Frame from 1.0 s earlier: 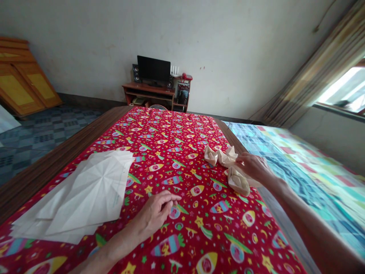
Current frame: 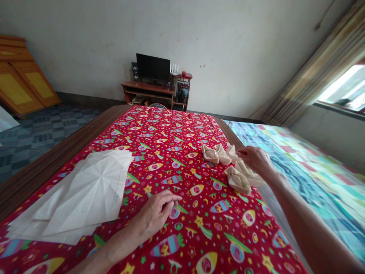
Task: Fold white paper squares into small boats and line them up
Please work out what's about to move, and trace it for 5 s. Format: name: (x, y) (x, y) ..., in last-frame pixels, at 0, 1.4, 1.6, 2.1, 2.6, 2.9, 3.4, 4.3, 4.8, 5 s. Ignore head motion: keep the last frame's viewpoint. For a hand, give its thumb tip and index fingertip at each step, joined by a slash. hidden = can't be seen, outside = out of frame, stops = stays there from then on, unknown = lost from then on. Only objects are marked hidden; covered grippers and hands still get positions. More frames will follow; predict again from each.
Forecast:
left hand: (176, 199)/(184, 199) (218, 160)/(216, 157) (223, 167)/(224, 164) (238, 192)/(240, 190) (227, 180)/(230, 184) (227, 180)/(230, 184) (224, 181)/(229, 183) (103, 221)/(111, 193) (113, 212)/(117, 190) (118, 210)/(122, 191)
right hand: (238, 153)/(238, 156) (242, 155)/(240, 160) (249, 158)/(247, 162) (253, 181)/(253, 181) (253, 181)/(256, 186) (254, 183)/(254, 186) (263, 180)/(259, 181) (192, 227)/(196, 235) stops

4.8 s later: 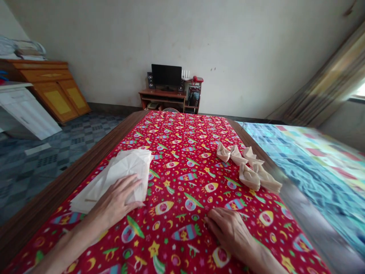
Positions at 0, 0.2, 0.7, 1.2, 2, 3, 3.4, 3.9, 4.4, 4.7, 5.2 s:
left hand: (140, 200)/(142, 182) (143, 199)/(146, 183) (142, 200)/(144, 184) (140, 199)/(143, 185) (127, 184)/(124, 187) (133, 201)/(139, 190) (133, 199)/(139, 191) (132, 200)/(140, 195) (133, 199)/(138, 195) (133, 200)/(139, 191) (135, 201)/(140, 191)

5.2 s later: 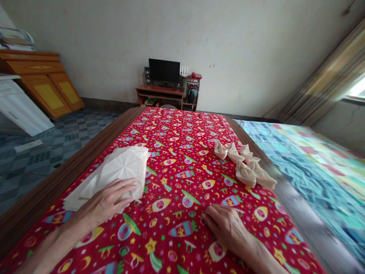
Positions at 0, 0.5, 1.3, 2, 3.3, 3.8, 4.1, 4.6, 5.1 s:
white creased paper square: (124, 170) (124, 170) (124, 170) (124, 170) (124, 170) (124, 170) (124, 172) (126, 172) (154, 177)
left hand: (131, 199)/(137, 188) (133, 200)/(139, 188) (129, 199)/(140, 199) (135, 195)/(139, 192) (109, 180)/(115, 173) (119, 193)/(125, 177) (127, 200)/(133, 182) (128, 197)/(136, 184) (133, 196)/(146, 191)
right hand: (206, 215)/(210, 223) (206, 215)/(210, 223) (205, 214)/(209, 223) (206, 215)/(210, 223) (153, 207)/(154, 201) (139, 202)/(142, 195) (138, 198)/(141, 197) (143, 193)/(145, 194) (182, 195)/(177, 197)

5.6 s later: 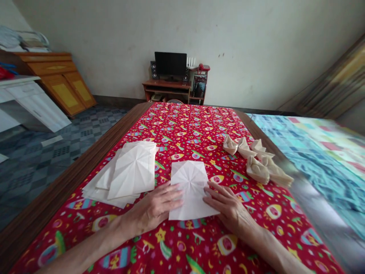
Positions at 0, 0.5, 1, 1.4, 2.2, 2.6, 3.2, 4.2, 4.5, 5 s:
white creased paper square: (190, 186) (191, 191) (192, 182) (192, 181) (193, 180) (193, 180) (193, 180) (193, 178) (193, 178) (193, 181)
left hand: (169, 207)/(185, 202) (175, 206)/(185, 203) (176, 181)/(175, 180) (176, 177)/(178, 165) (193, 198)/(200, 184) (194, 196)/(199, 183) (198, 204)/(207, 189) (197, 205)/(204, 192) (193, 205)/(203, 191) (173, 200)/(183, 186)
right hand: (217, 204)/(203, 199) (213, 213)/(204, 210) (207, 182)/(211, 192) (206, 180)/(211, 190) (207, 179)/(211, 187) (207, 178)/(211, 187) (207, 179)/(211, 188) (195, 217)/(193, 192) (201, 225)/(198, 195) (208, 219)/(202, 197)

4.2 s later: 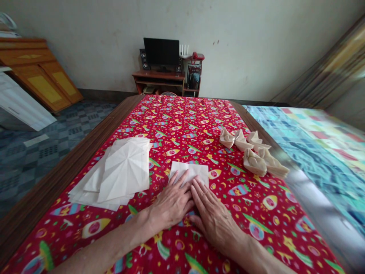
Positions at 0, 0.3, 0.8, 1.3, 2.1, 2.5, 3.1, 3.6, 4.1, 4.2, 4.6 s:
white creased paper square: (190, 175) (190, 174) (190, 178) (190, 177) (198, 177) (193, 183) (197, 182) (199, 180) (199, 175) (197, 172) (194, 178)
left hand: (195, 201)/(201, 187) (190, 201)/(200, 187) (169, 198)/(180, 183) (182, 194)/(190, 186) (191, 180)/(190, 184) (188, 175)/(185, 187) (181, 193)/(193, 180) (187, 200)/(195, 180) (186, 187)/(195, 180) (186, 184)/(192, 181) (180, 188)/(185, 186)
right hand: (193, 214)/(190, 189) (199, 221)/(196, 192) (206, 215)/(199, 193) (208, 204)/(200, 196) (213, 175)/(206, 176) (206, 163)/(206, 168) (202, 163)/(201, 164) (200, 160)/(200, 162) (210, 176)/(205, 164) (209, 194)/(203, 174) (210, 189)/(205, 193)

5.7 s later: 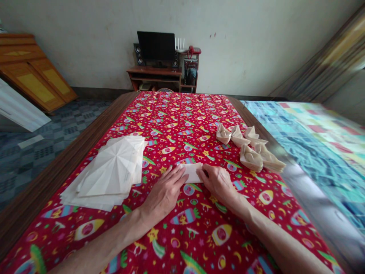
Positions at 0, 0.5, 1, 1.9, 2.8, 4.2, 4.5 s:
white creased paper square: (191, 173) (191, 173) (190, 173) (190, 173) (192, 173) (182, 172) (182, 172)
left hand: (180, 184)/(190, 176) (182, 189)/(191, 177) (188, 193)/(195, 179) (177, 193)/(185, 182) (181, 175)/(180, 176) (178, 189)/(177, 184) (175, 188)/(177, 181)
right hand: (200, 171)/(203, 178) (200, 170)/(204, 177) (200, 170)/(204, 176) (206, 203)/(201, 182) (210, 197)/(210, 175) (189, 187)/(193, 193) (189, 183)/(194, 190)

